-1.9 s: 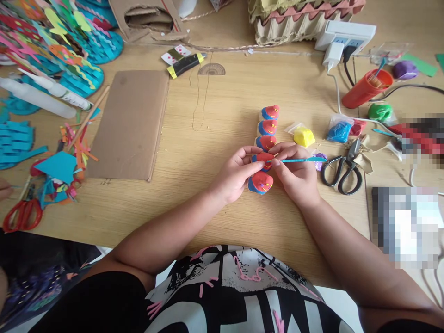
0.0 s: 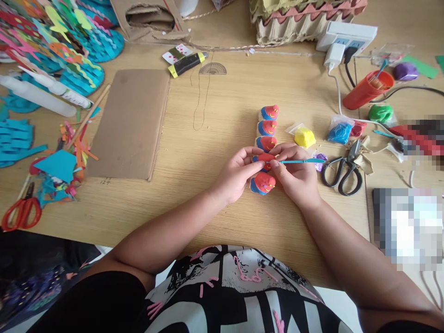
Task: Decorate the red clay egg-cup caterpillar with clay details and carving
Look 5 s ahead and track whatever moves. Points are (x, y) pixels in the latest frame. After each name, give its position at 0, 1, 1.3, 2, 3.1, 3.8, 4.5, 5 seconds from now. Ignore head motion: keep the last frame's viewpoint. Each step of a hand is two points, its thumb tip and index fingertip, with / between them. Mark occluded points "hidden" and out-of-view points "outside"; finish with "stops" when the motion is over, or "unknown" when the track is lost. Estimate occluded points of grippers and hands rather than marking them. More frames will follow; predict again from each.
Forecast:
left hand: (270, 162)/(261, 154) (271, 161)/(261, 153) (271, 162)/(261, 154) (271, 161)/(261, 154) (271, 161)/(261, 153) (271, 162)/(261, 153) (269, 161)/(261, 153) (262, 154)/(258, 148)
right hand: (270, 162)/(276, 164) (270, 162)/(277, 164) (270, 162)/(277, 163) (271, 161)/(278, 163) (270, 162)/(277, 163) (271, 161)/(278, 162) (270, 162)/(277, 163) (279, 157)/(286, 161)

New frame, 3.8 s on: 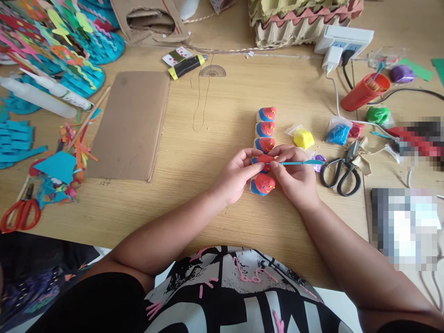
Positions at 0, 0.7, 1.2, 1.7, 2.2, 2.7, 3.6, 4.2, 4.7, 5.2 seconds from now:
left hand: (270, 162)/(260, 154) (268, 161)/(260, 154) (261, 155)/(257, 149) (260, 156)/(259, 150) (260, 156)/(259, 150) (261, 157)/(260, 151) (260, 157)/(261, 151) (261, 157)/(260, 151) (262, 157)/(260, 151) (268, 161)/(261, 154)
right hand: (270, 162)/(277, 163) (270, 162)/(276, 164) (278, 158)/(285, 161) (275, 159)/(280, 162) (273, 159)/(278, 163) (274, 159)/(279, 162) (275, 159)/(281, 163) (275, 159)/(281, 163) (275, 159)/(280, 162) (271, 162)/(276, 163)

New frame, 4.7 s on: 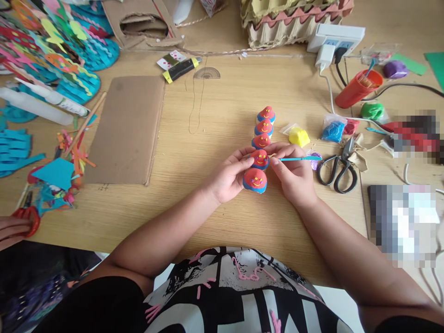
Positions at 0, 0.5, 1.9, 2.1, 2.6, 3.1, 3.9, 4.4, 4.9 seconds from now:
blue clay sculpting tool: (295, 159) (293, 162) (294, 160) (298, 157) (298, 155) (295, 156) (295, 155) (300, 155) (369, 141)
left hand: (257, 157)/(256, 151) (263, 160)/(256, 153) (263, 161)/(257, 154) (262, 161)/(256, 153) (263, 167)/(259, 152) (250, 165)/(256, 155) (249, 158)/(257, 156) (251, 151)/(259, 152) (255, 163)/(257, 155)
right hand: (269, 159)/(275, 162) (265, 161)/(271, 162) (268, 159)/(274, 161) (275, 153)/(278, 157) (277, 150)/(280, 155) (274, 152)/(276, 157) (274, 151)/(276, 155) (280, 147)/(282, 153) (347, 119)/(335, 126)

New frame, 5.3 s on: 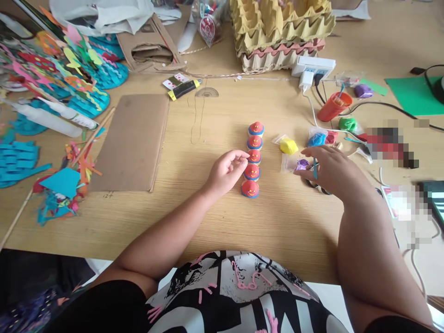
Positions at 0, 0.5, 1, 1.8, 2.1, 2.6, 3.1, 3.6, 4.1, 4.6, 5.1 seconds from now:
blue clay sculpting tool: (316, 168) (308, 171) (302, 177) (294, 173) (282, 178) stops
left hand: (248, 160)/(248, 158) (245, 158)/(245, 156) (243, 159)/(245, 156) (254, 169)/(254, 164) (258, 175)/(260, 171) (258, 174)/(259, 170) (256, 173)/(255, 173) (254, 172)/(254, 174) stops
right hand: (298, 164)/(301, 154) (302, 160)/(296, 160) (304, 167)/(299, 173) (265, 164)/(268, 170) (259, 171)/(260, 176) (260, 174)/(258, 176) (260, 171)/(261, 175) (258, 173)/(259, 173) stops

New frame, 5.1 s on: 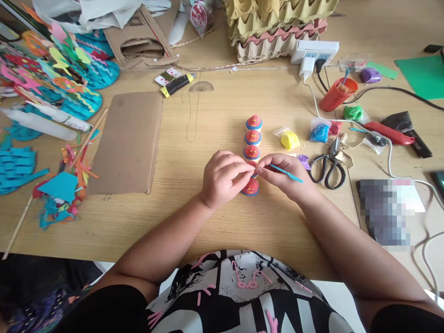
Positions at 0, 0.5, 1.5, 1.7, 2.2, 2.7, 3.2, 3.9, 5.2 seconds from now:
blue clay sculpting tool: (283, 172) (282, 171) (283, 169) (285, 166) (286, 165) (286, 163) (289, 161) (287, 161) (285, 161)
left hand: (251, 167)/(252, 170) (252, 168)/(253, 171) (249, 164)/(250, 166) (251, 162)/(250, 163) (240, 155)/(241, 161) (241, 150)/(239, 159) (243, 153)/(240, 154) stops
right hand: (253, 170)/(255, 171) (251, 173)/(256, 172) (254, 166)/(258, 167) (259, 160)/(260, 164) (272, 157)/(280, 165) (265, 155)/(267, 161) (267, 153)/(270, 160) (262, 153)/(267, 159) (258, 152)/(265, 157)

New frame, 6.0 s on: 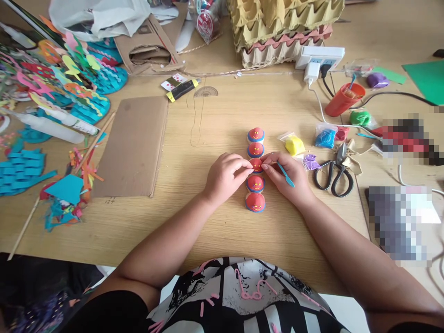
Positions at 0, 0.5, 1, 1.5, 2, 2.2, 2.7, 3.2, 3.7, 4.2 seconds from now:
left hand: (253, 167)/(251, 170) (253, 166)/(250, 170) (255, 169)/(248, 169) (253, 168)/(247, 167) (250, 169)/(254, 158) (248, 169)/(256, 159) stops
right hand: (260, 163)/(263, 167) (260, 165)/(263, 168) (260, 165)/(263, 168) (261, 165)/(263, 167) (257, 170)/(262, 173) (255, 172)/(262, 173) (254, 172)/(263, 174) (253, 172)/(266, 174) (261, 166)/(267, 170) (262, 168)/(264, 169)

